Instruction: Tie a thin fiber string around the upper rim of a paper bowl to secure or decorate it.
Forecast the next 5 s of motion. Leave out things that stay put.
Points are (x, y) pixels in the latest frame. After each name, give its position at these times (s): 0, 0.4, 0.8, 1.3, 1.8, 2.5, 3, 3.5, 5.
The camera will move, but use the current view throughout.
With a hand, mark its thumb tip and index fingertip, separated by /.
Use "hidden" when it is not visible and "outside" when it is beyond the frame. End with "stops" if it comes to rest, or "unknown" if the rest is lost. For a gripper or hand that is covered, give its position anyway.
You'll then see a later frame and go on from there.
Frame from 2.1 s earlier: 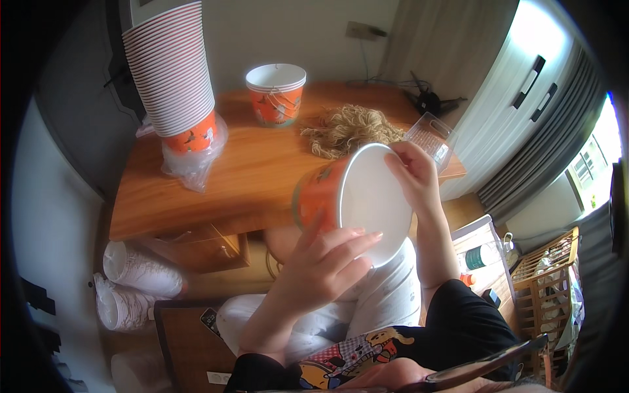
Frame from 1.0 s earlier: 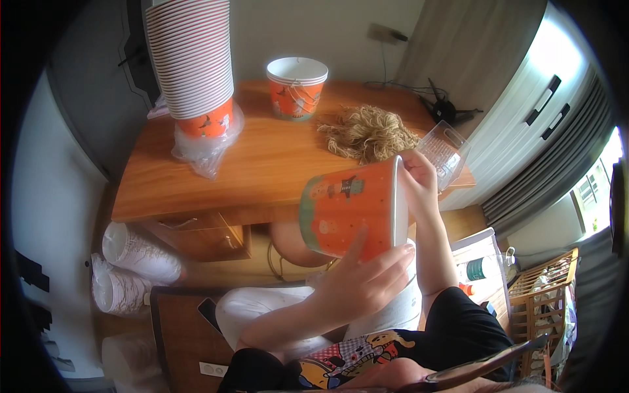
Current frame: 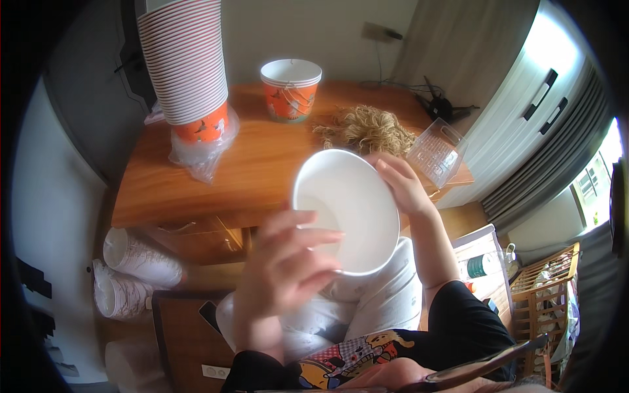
orange paper bowl: (344, 212) (332, 214) (334, 214) (335, 209) (339, 210) (342, 213) (344, 215) (344, 212) (341, 191)
left hand: (332, 268)/(329, 264) (301, 264)/(296, 257) (306, 264)/(300, 258) (319, 266)/(310, 255) (323, 270)/(319, 261) (331, 279)/(328, 271) (331, 279)/(330, 272) (342, 272)/(345, 267) (321, 250)/(323, 219)
right hand: (375, 162)/(361, 164) (364, 167)/(354, 170) (365, 167)/(355, 170) (374, 158)/(362, 160) (373, 160)/(364, 162) (375, 163)/(367, 163) (375, 168)/(368, 165) (361, 167)/(364, 169) (371, 160)/(371, 147)

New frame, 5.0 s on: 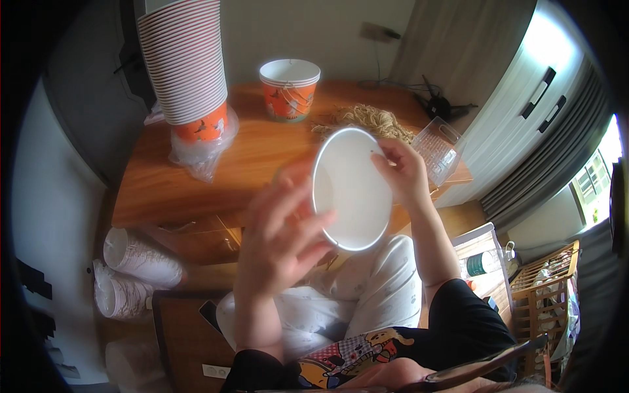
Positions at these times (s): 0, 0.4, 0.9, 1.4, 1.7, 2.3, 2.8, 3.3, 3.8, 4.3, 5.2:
orange paper bowl: (344, 189) (344, 145) (326, 151) (327, 156) (326, 155) (335, 157) (342, 159) (323, 153) (321, 147) (313, 145) (336, 165)
thin fiber string: hidden hidden (276, 141) (291, 193) (294, 186) (306, 184) (311, 185) (275, 153) (288, 231) (286, 235) (284, 241)
left hand: (324, 245)/(326, 214) (327, 234)/(278, 156) (316, 211)/(264, 145) (316, 243)/(249, 154) (325, 246)/(246, 146) (328, 245)/(260, 146) (326, 247)/(266, 148) (307, 215)/(253, 142) (303, 200)/(259, 149) (294, 191)/(259, 153) (294, 186)/(285, 164)
right hand: (374, 158)/(374, 146) (392, 146)/(395, 146) (352, 188)/(362, 181) (362, 199)/(381, 178) (360, 221)/(362, 208) (326, 200)/(319, 182) (325, 191)/(319, 180) (347, 209)/(328, 196) (343, 209)/(345, 191) (404, 151)/(416, 142) (408, 150)/(405, 137)

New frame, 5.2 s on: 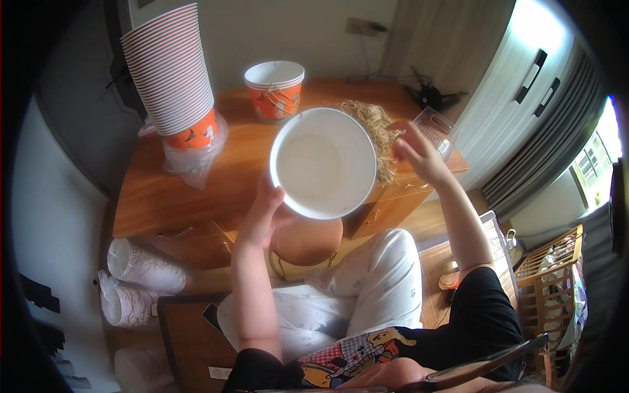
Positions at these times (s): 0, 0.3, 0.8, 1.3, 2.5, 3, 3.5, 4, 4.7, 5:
orange paper bowl: (322, 163) (333, 166) (339, 191) (313, 165) (300, 161) stops
thin fiber string: (276, 241) (278, 249) (267, 201) (304, 170) (317, 162) (333, 174) (333, 175) (331, 176) (327, 171) (322, 172)
left hand: (281, 186)/(274, 165) (289, 193)/(282, 167) (245, 194)/(234, 167) (358, 254)/(359, 217) (345, 219)/(343, 187) (334, 227)/(331, 222) (323, 194)/(348, 209) (305, 192)/(322, 199) (327, 207)/(325, 204) (329, 211)/(324, 210)
right hand: (396, 142)/(393, 130) (373, 164)/(372, 137) (379, 165)/(366, 154) (358, 156)/(349, 137) (334, 220)/(333, 217) (367, 202)/(354, 202) (372, 205)/(360, 213) (360, 202)/(350, 212) (335, 205)/(347, 181) (336, 200)/(354, 181)

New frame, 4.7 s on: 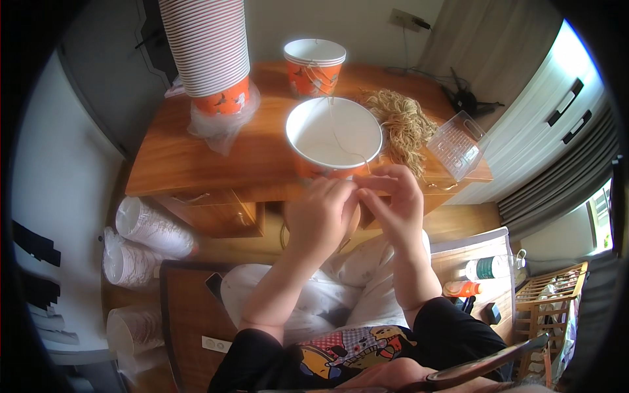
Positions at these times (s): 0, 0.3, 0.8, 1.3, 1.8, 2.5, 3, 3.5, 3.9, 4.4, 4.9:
thin fiber string: (360, 156) (354, 156) (350, 153) (350, 154) (341, 147) (337, 149) (353, 156) stops
left hand: (354, 193)/(353, 190) (354, 197)/(350, 195) (348, 198)/(342, 199) (340, 186)/(337, 195) (338, 182)/(335, 187) (337, 182)/(331, 185) (329, 179)/(336, 182) (327, 181)/(330, 179) (337, 184)/(334, 183) stops
right hand: (363, 193)/(378, 170) (364, 187)/(385, 171) (357, 189)/(382, 171) (375, 172)/(383, 162) (364, 178)/(359, 159) (358, 180)/(348, 156) (348, 214)/(349, 194) (355, 187)/(354, 178) (350, 198)/(358, 184) (354, 200)/(358, 188) (352, 192)/(365, 177)

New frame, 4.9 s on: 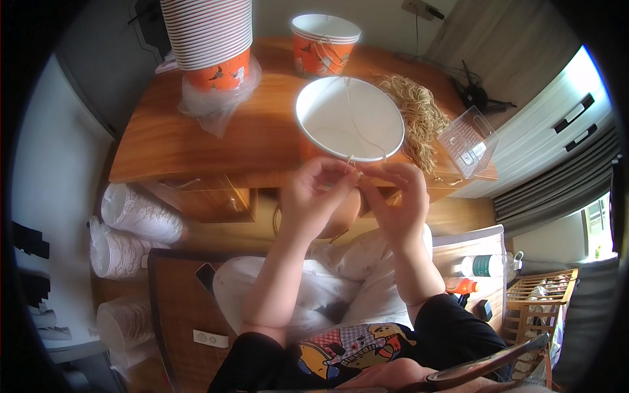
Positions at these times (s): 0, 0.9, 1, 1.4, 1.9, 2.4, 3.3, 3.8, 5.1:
thin fiber string: (371, 144) (369, 143) (369, 143) (367, 143) (359, 140) stops
left hand: (353, 175)/(349, 170) (354, 176)/(356, 171) (354, 176)/(355, 171) (348, 176)/(349, 168) (337, 172)/(338, 162) (343, 174)/(340, 169) (342, 175)/(337, 165) (337, 179)/(339, 173) (337, 178)/(336, 171)
right hand: (365, 185)/(382, 170) (363, 186)/(378, 170) (363, 185)/(378, 169) (362, 179)/(375, 168) (359, 171)/(383, 158) (357, 171)/(369, 159) (355, 175)/(364, 160) (355, 174)/(377, 155) (357, 174)/(377, 167)

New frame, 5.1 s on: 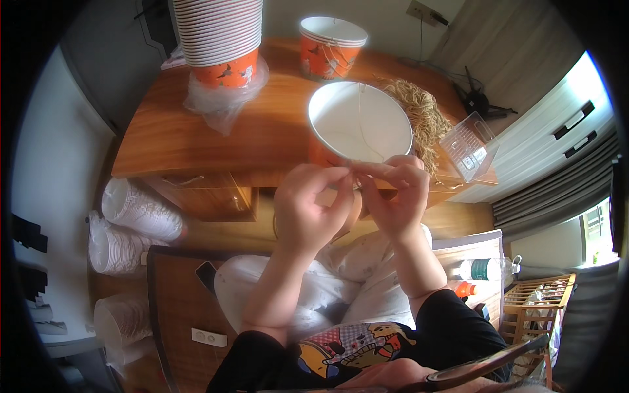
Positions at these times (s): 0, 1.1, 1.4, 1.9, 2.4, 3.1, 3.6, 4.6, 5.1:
thin fiber string: (365, 143) (377, 146) (378, 141) (380, 139) (379, 140) stops
left hand: (344, 178)/(343, 171) (355, 175)/(351, 174) (356, 170)/(359, 167) (356, 171)/(359, 165) (355, 171)/(357, 169) (362, 170)/(359, 169) (356, 171)/(356, 168) (358, 175)/(360, 176) (357, 172)/(359, 175)
right hand: (363, 175)/(384, 168) (378, 175)/(402, 174) (374, 175)/(395, 171) (375, 170)/(384, 166) (371, 172)/(382, 168) (367, 170)/(377, 166) (366, 171)/(377, 166) (371, 184)/(387, 180) (372, 184)/(390, 179)

